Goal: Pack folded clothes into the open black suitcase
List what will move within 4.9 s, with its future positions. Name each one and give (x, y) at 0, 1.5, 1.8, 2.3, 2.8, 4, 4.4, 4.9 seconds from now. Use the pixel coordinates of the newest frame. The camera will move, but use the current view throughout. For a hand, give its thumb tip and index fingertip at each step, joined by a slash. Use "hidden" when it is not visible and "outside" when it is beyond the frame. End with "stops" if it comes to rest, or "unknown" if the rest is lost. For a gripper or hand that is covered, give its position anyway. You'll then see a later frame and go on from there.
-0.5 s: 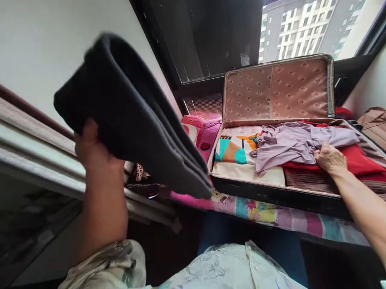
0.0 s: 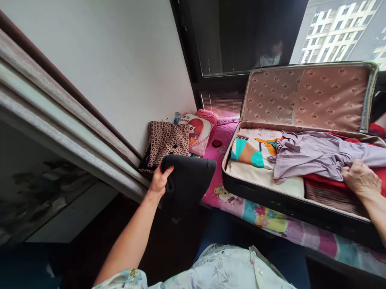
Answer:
black folded garment: (187, 185) (209, 165) stops
lilac garment: (320, 157) (246, 205) (231, 194) (222, 153) (219, 138) stops
right hand: (344, 165)/(351, 163) (240, 213)/(238, 206) (275, 198)/(268, 194) (297, 190)/(295, 192) (297, 188)/(295, 189) unknown

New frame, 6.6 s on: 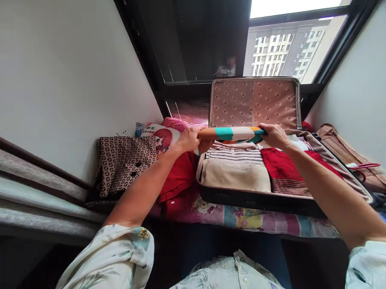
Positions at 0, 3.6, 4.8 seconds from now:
teal, orange and white patterned garment: (232, 134) (160, 186) (160, 186)
red and black striped garment: (289, 171) hidden (181, 173)
right hand: (257, 135)/(254, 132) (324, 180)/(318, 169) unknown

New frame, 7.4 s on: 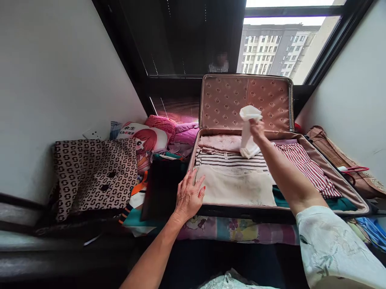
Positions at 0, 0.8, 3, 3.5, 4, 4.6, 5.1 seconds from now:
small white garment: hidden hidden (230, 180) (233, 184) (215, 146) (156, 181) (155, 183)
cream folded garment: (236, 187) (236, 187) (230, 205) (232, 211) (217, 200) (137, 232) (147, 218)
pale pink folded garment: (220, 143) hidden hidden hidden (191, 125) (141, 237) (149, 224)
left hand: (201, 187)/(205, 176) (202, 188)/(205, 180) (211, 188)/(216, 174) (219, 194)/(221, 189) (174, 180)/(170, 163) (132, 220)/(135, 203) (138, 213)/(130, 208)

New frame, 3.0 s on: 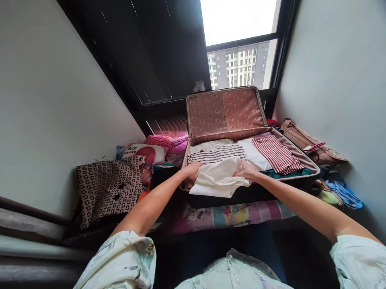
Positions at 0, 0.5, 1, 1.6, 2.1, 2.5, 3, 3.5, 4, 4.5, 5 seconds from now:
small white garment: (217, 173) (218, 175) (191, 144) (155, 181) (156, 188) stops
cream folded garment: (214, 189) (213, 190) (190, 171) (146, 214) (154, 216) (152, 216) stops
pale pink folded garment: hidden hidden (167, 136) (143, 229) (155, 223) hidden hidden hidden hidden hidden hidden
red and white striped shirt: (276, 153) (276, 153) (276, 153) (276, 153) (276, 153) (276, 153) (272, 147) (265, 153) (256, 152) (225, 143) (218, 151)
left hand: (200, 181)/(204, 169) (205, 182)/(207, 179) (162, 167)/(159, 157) (139, 207)/(141, 198) (145, 213)/(138, 211) (163, 206)/(161, 198) (190, 212)/(191, 212) (213, 191)/(215, 187) (238, 161)/(238, 148) (198, 122)/(204, 120) (188, 120)/(190, 122)
right hand: (233, 177)/(237, 165) (230, 170)/(231, 167) (203, 140)/(206, 123) (152, 165)/(144, 154) (174, 169)/(165, 158) (254, 159)/(256, 148) (280, 163)/(277, 156) (265, 146)/(259, 145) (259, 139)/(250, 136) (255, 133)/(255, 131) (253, 124)/(247, 115)

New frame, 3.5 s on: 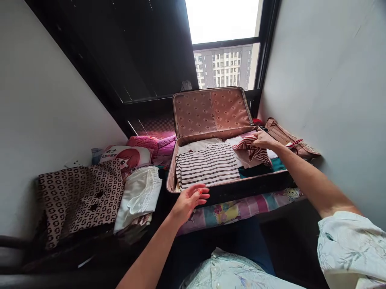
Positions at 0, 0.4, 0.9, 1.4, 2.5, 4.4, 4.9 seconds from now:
red and white striped shirt: (252, 151) (244, 150) (214, 142) (208, 150) (206, 164) (187, 183) hidden
white shirt with black stripes: (208, 165) (208, 165) (208, 165) (208, 165) hidden (192, 160) hidden
left hand: (204, 191)/(205, 187) (228, 160)/(227, 147) (187, 121)/(192, 119) (175, 119)/(178, 121) (191, 149)/(186, 150) (191, 162)/(194, 169) unknown
right hand: (252, 145)/(247, 143) (247, 137)/(239, 135) (243, 131)/(243, 130) (240, 123)/(235, 114) (227, 138)/(227, 140) (187, 190)/(185, 178) (225, 173)/(225, 168)

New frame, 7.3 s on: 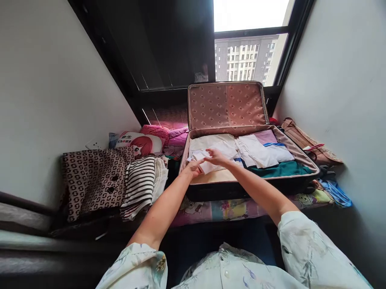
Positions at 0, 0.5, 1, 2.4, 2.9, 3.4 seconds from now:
white folded top: (253, 151) (255, 147) (256, 143) (215, 155) (215, 155) hidden
white garment with blue trim: (279, 152) (279, 152) (279, 152) (265, 150) (243, 149) (213, 147)
left hand: (206, 154)/(206, 156) (198, 161)/(189, 151) (198, 159)/(193, 152) (209, 171)/(208, 156) (209, 171)/(209, 157) (201, 158)/(190, 145)

